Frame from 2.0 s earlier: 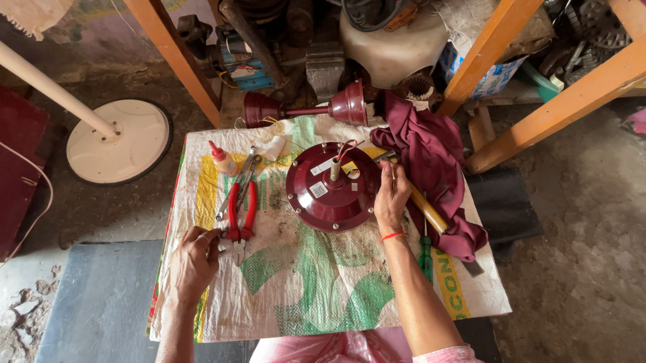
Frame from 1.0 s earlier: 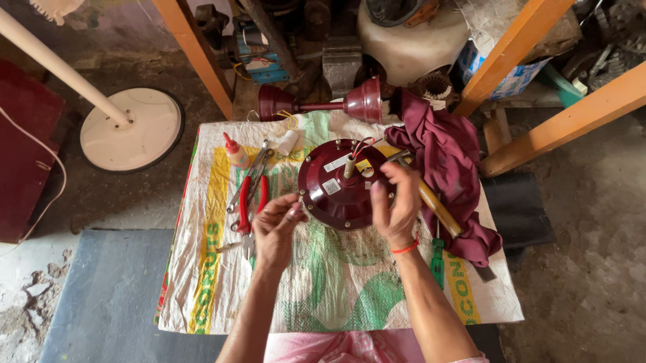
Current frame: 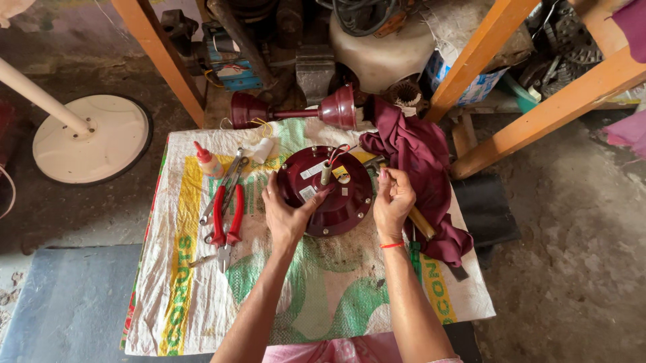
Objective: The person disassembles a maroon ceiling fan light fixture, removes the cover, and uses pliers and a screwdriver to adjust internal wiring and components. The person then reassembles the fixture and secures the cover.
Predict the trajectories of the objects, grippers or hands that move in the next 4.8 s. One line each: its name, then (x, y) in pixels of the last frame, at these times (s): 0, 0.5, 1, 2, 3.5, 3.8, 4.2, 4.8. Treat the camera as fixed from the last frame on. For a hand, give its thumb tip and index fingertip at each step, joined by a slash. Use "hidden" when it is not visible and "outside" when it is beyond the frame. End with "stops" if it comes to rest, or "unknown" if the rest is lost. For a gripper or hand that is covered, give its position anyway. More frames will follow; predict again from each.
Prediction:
small silver screw: (382, 171) (374, 180) (364, 191) stops
left hand: (322, 198)/(270, 175) (296, 177)/(278, 157) (285, 169)/(282, 161) (282, 168)/(280, 162) stops
right hand: (383, 172)/(382, 171) (379, 171)/(374, 175) (364, 182)/(364, 182) (366, 195)/(364, 188) (362, 193)/(365, 189) stops

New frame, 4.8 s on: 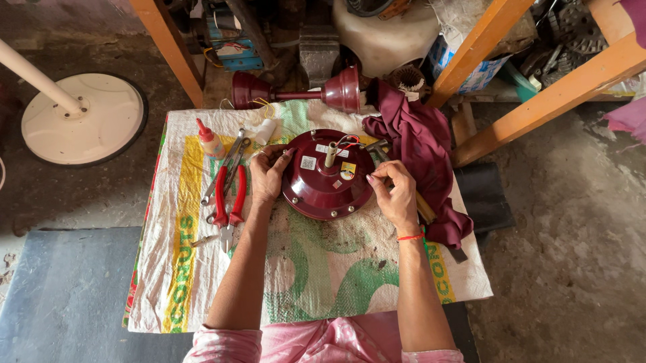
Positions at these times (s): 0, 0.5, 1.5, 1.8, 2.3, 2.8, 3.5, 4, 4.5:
small silver screw: (369, 175) (370, 176) (371, 180) (372, 181) hidden hidden hidden hidden (360, 194)
right hand: (369, 177)/(376, 176) (369, 176)/(379, 176) (368, 177)/(382, 185) (373, 186)/(376, 178) (354, 175)/(363, 170) (336, 138)/(341, 139) (319, 135)/(322, 136) (382, 150)/(380, 150) (363, 198)/(362, 192)

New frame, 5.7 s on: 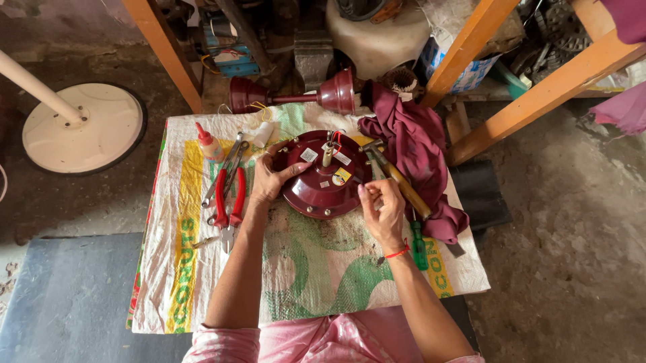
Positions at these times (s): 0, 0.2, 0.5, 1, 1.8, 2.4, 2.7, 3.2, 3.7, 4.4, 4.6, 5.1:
left hand: (306, 167)/(291, 142) (310, 163)/(293, 147) (295, 153)/(295, 151) (284, 161)/(285, 153) (292, 155)/(289, 155) (283, 151)/(283, 177) (282, 156)/(284, 177) (284, 161)/(283, 176) (302, 166)/(277, 165) (307, 173)/(279, 165) stops
right hand: (361, 188)/(368, 191) (372, 173)/(374, 180) (371, 164)/(368, 167) (373, 160)/(371, 156) (372, 165)/(371, 169) (368, 152)/(373, 162) (370, 153)/(373, 166) (366, 158)/(371, 169) (365, 170)/(368, 173) (373, 176)/(374, 171) (368, 177)/(368, 174) (369, 179)/(372, 177)

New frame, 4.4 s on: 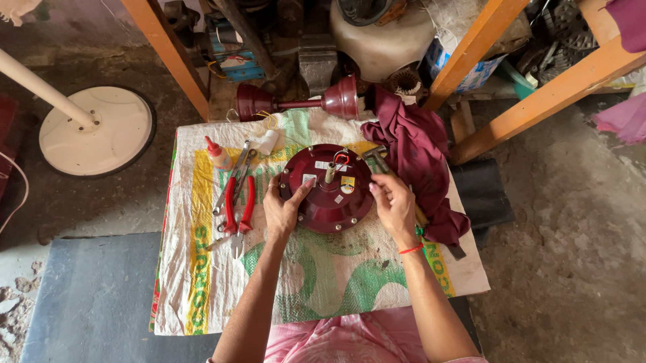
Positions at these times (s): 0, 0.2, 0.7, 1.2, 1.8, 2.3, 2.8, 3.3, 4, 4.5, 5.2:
green-handled screwdriver: (420, 235) (420, 235) (420, 235) (420, 235) (418, 234) (417, 233) (399, 244) (391, 198) (382, 194) (378, 192) (389, 199)
left hand: (309, 183)/(282, 174) (304, 184)/(283, 172) (305, 185)/(283, 174) (306, 185)/(285, 174) (296, 183)/(278, 170) (286, 178)/(280, 171) (286, 174)/(271, 164) (314, 193)/(279, 169) (312, 192)/(278, 169) (312, 192)/(278, 167) (309, 202)/(299, 186)
right hand: (375, 185)/(376, 179) (369, 187)/(369, 183) (370, 189)/(373, 187) (371, 188)/(377, 190) (385, 215)/(397, 215) (404, 248)/(408, 227) (396, 248)/(399, 232) (396, 185)/(403, 166) (382, 181)/(388, 162) (376, 182)/(378, 167) (410, 202)/(423, 192)

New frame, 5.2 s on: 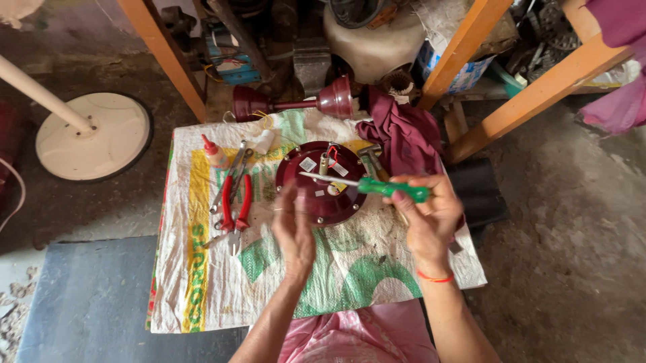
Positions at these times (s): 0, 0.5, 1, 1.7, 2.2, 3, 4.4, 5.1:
green-handled screwdriver: (376, 188) (340, 215) (335, 224) (327, 221) (342, 222) (333, 216) (326, 205) (330, 210)
wooden-handled hammer: (388, 179) (388, 179) (388, 179) (388, 179) (388, 179) (392, 175) (374, 211) (396, 185)
left hand: (302, 198)/(291, 183) (314, 185)/(321, 182) (308, 185)/(321, 188) (281, 160)/(299, 180) (308, 158)/(327, 179) (340, 223)/(336, 213) (321, 206)/(333, 218) (339, 216)/(333, 207)
right hand: (398, 193)/(411, 183) (359, 219)/(343, 229) (350, 222)/(334, 244) (334, 228)/(327, 247) (342, 232)/(335, 234) (397, 193)/(400, 190) (381, 227)/(388, 226) (398, 196)/(406, 191)

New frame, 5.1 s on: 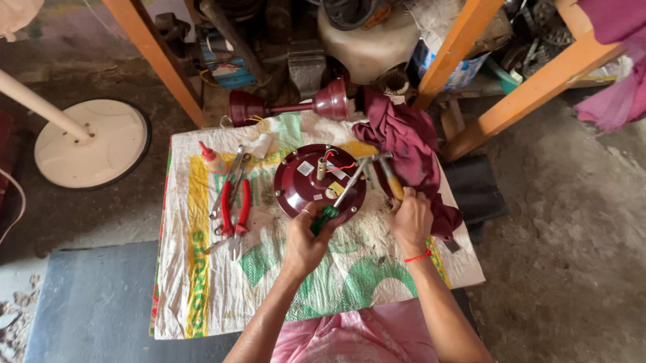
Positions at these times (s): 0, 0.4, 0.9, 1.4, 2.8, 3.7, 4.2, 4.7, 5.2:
green-handled screwdriver: (328, 214) (346, 213) (351, 213) (354, 214) (328, 207) (337, 212) (364, 226) (361, 241) (239, 219)
wooden-handled hammer: (395, 188) (386, 189) (386, 189) (386, 189) (389, 222) (390, 187) (385, 189) stops
left hand: (337, 220)/(332, 211) (352, 214)/(346, 215) (355, 217)/(349, 213) (347, 212)/(354, 230) (330, 218)/(332, 223) (343, 214)/(336, 208) (357, 225)/(363, 243) (353, 237)/(361, 258) (256, 217)/(240, 215)
right hand: (397, 198)/(404, 193) (375, 160)/(363, 176) (391, 158)/(378, 178) (390, 155)/(377, 173) (391, 231)/(393, 218) (389, 182)/(389, 176) (402, 163)/(391, 186) (399, 173)/(391, 196) (316, 197)/(309, 190)

